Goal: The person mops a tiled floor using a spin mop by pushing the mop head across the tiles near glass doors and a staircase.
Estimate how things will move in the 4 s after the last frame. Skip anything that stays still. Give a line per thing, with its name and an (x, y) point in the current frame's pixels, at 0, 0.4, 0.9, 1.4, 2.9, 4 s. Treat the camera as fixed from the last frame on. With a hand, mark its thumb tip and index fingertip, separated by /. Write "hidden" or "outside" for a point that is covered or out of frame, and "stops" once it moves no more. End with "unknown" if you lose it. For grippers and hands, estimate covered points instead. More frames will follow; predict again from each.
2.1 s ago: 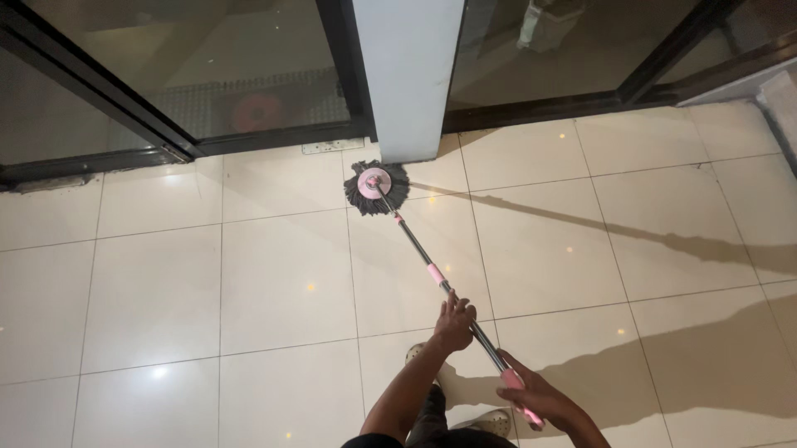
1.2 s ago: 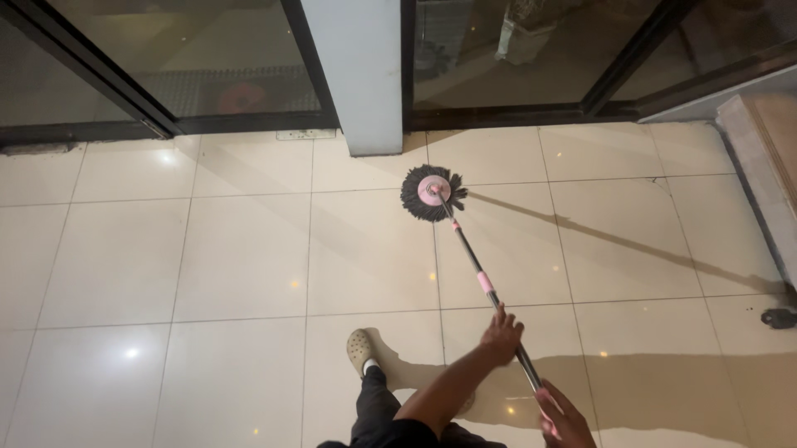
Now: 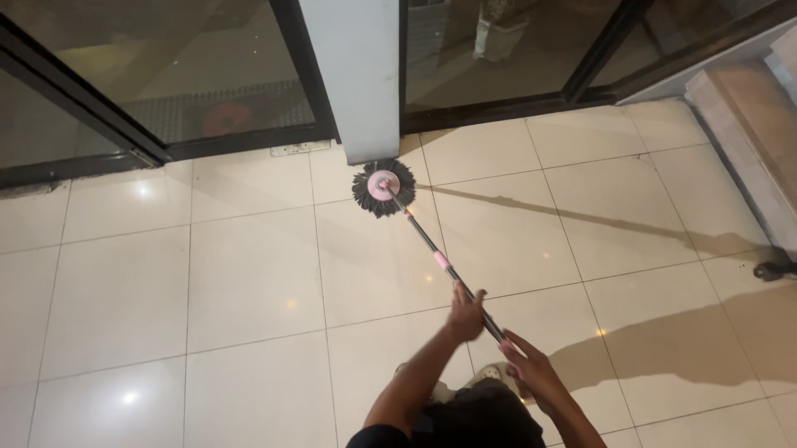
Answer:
pink and black spin mop: (441, 260) (473, 254) (479, 195) (486, 214) (478, 202) (480, 210)
left hand: (486, 316)/(484, 289) (519, 323)/(521, 298) (515, 249)/(517, 230) (517, 274)/(516, 257) (507, 260)/(506, 248) (508, 269)/(508, 256)
right hand: (505, 344)/(506, 334) (542, 352)/(540, 346) (537, 264)/(534, 264) (536, 287)/(530, 282) (535, 271)/(525, 269) (536, 278)/(530, 277)

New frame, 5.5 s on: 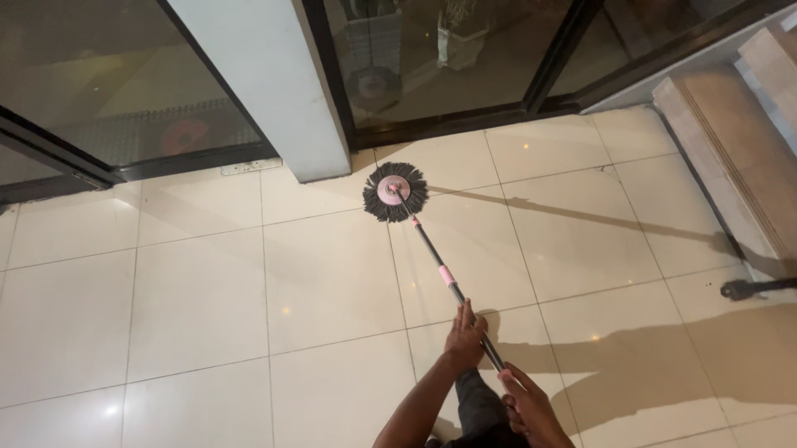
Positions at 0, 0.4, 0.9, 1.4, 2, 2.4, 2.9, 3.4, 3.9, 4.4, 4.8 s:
pink and black spin mop: (446, 275) (442, 222) (447, 242) (468, 288) (477, 233) (481, 224) (500, 293) (494, 259) (487, 225) (487, 275) (487, 279)
left hand: (482, 341)/(484, 321) (474, 279)/(474, 269) (480, 299)/(478, 287) (510, 360)/(497, 322) (509, 291)/(497, 257) (510, 287)/(500, 253) (543, 372)/(531, 332) (526, 333)/(520, 295) (507, 276)/(508, 261) (514, 334)/(505, 317) (523, 336)/(507, 311)
right hand: (504, 377)/(501, 368) (492, 299)/(490, 297) (505, 328)/(497, 323) (523, 378)/(526, 365) (531, 309)/(528, 306) (537, 302)/(531, 297) (559, 395)/(556, 377) (548, 354)/(546, 347) (530, 314)/(526, 306) (519, 379)/(517, 363) (527, 377)/(524, 365)

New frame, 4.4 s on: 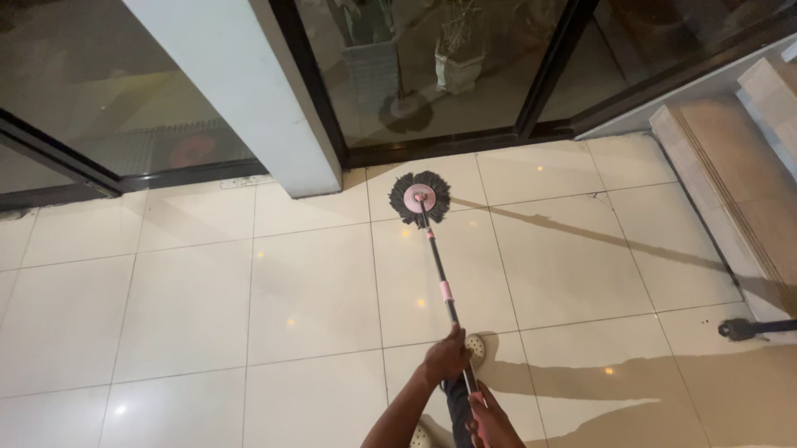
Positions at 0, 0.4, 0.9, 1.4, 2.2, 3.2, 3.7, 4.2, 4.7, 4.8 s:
pink and black spin mop: (446, 290) (446, 293) (455, 235) (466, 260) (471, 280) (479, 286) (486, 311) (469, 243) (455, 269) (455, 282)
left hand: (468, 350)/(463, 333) (477, 352)/(465, 327) (487, 282)/(473, 266) (504, 314)/(487, 294) (505, 337)/(491, 315) (513, 343)/(499, 322) (529, 374)/(521, 361) (488, 287)/(478, 269) (473, 333)/(455, 312) (464, 347)/(448, 328)
right hand: (468, 395)/(471, 379) (477, 394)/(479, 382) (496, 313)/(493, 308) (518, 352)/(511, 346) (516, 378)/(511, 372) (526, 389)/(520, 381) (537, 418)/(529, 412) (493, 320)/(492, 314) (488, 346)/(479, 348) (489, 341)/(481, 341)

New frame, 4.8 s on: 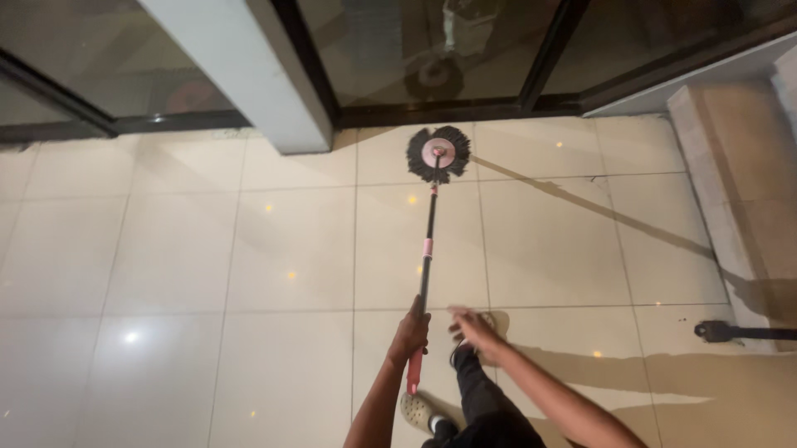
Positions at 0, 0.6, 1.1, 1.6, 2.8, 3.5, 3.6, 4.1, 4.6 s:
pink and black spin mop: (428, 248) (421, 268) (430, 218) (425, 255) (463, 205) (459, 286) (460, 287) (477, 225) (479, 212)
left hand: (428, 314)/(417, 294) (415, 340)/(408, 321) (424, 279)/(418, 263) (414, 333)/(410, 315) (468, 264)/(461, 247) (449, 362)/(445, 338) (454, 361)/(449, 336) (480, 289)/(472, 270) (483, 276)/(473, 259)
right hand: (454, 312)/(449, 309) (406, 314)/(421, 289) (425, 259)/(431, 246) (417, 300)/(428, 282) (459, 248)/(465, 232) (444, 333)/(455, 309) (448, 335)/(457, 310) (470, 271)/(474, 251) (473, 257)/(477, 238)

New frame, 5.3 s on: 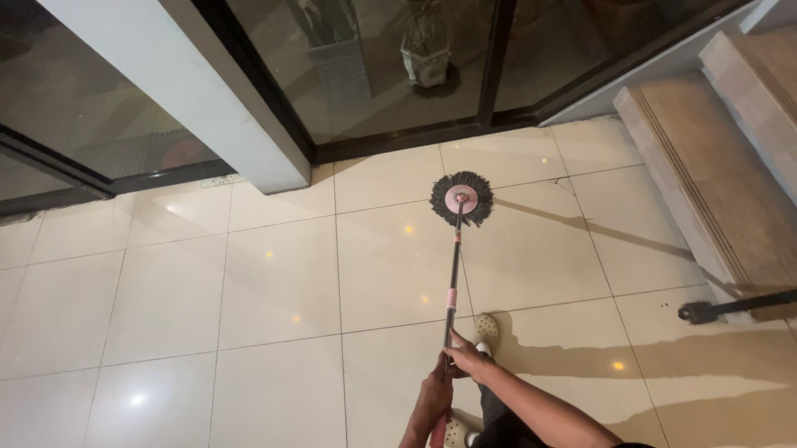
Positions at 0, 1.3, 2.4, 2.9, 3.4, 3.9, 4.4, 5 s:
pink and black spin mop: (451, 299) (475, 223) (487, 232) (495, 214) (489, 268) (495, 263) (501, 211) (502, 231)
left hand: (448, 370)/(443, 348) (479, 280)/(473, 262) (487, 291)/(482, 273) (493, 266)/(488, 253) (481, 332)/(479, 312) (488, 326)/(486, 313) (493, 262)/(491, 249) (490, 284)/(489, 271)
right hand: (444, 349)/(448, 327) (472, 267)/(473, 253) (483, 281)/(483, 263) (487, 260)/(489, 246) (477, 315)/(481, 296) (486, 311)/(488, 292) (490, 254)/(492, 238) (489, 274)/(492, 260)

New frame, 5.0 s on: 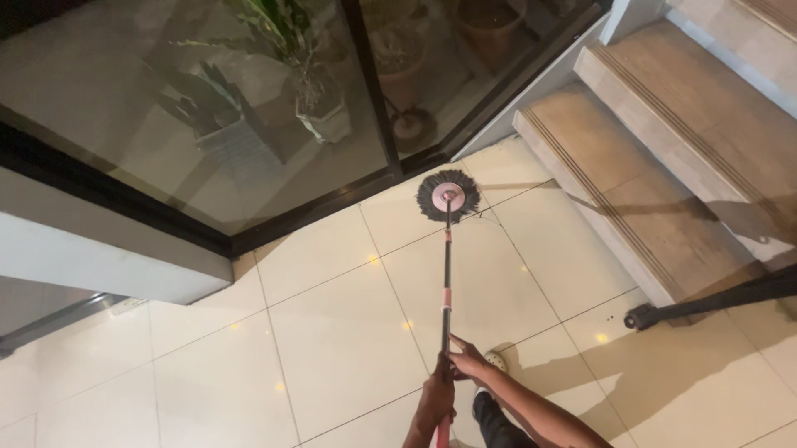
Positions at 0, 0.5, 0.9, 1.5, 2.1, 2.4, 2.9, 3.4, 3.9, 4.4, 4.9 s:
pink and black spin mop: (447, 299) (449, 325) (454, 292) (471, 232) (463, 293) (456, 283) (473, 229) (489, 249) (487, 315) (494, 266) (507, 223)
left hand: (445, 368)/(442, 349) (444, 401)/(438, 378) (446, 360)/(443, 341) (465, 284)/(463, 272) (446, 379)/(449, 364) (437, 357)/(454, 374) (462, 303)/(463, 290) (481, 321)/(481, 315) (472, 393)/(470, 377) (479, 345)/(481, 335) (497, 291)/(496, 283)
right hand: (443, 351)/(444, 330) (439, 384)/(443, 355) (441, 344)/(444, 316) (463, 279)/(465, 258) (448, 368)/(446, 362) (442, 354)/(436, 345) (462, 295)/(469, 281) (476, 305)/(487, 289) (463, 383)/(477, 357) (475, 325)/(489, 305) (492, 272)/(503, 256)

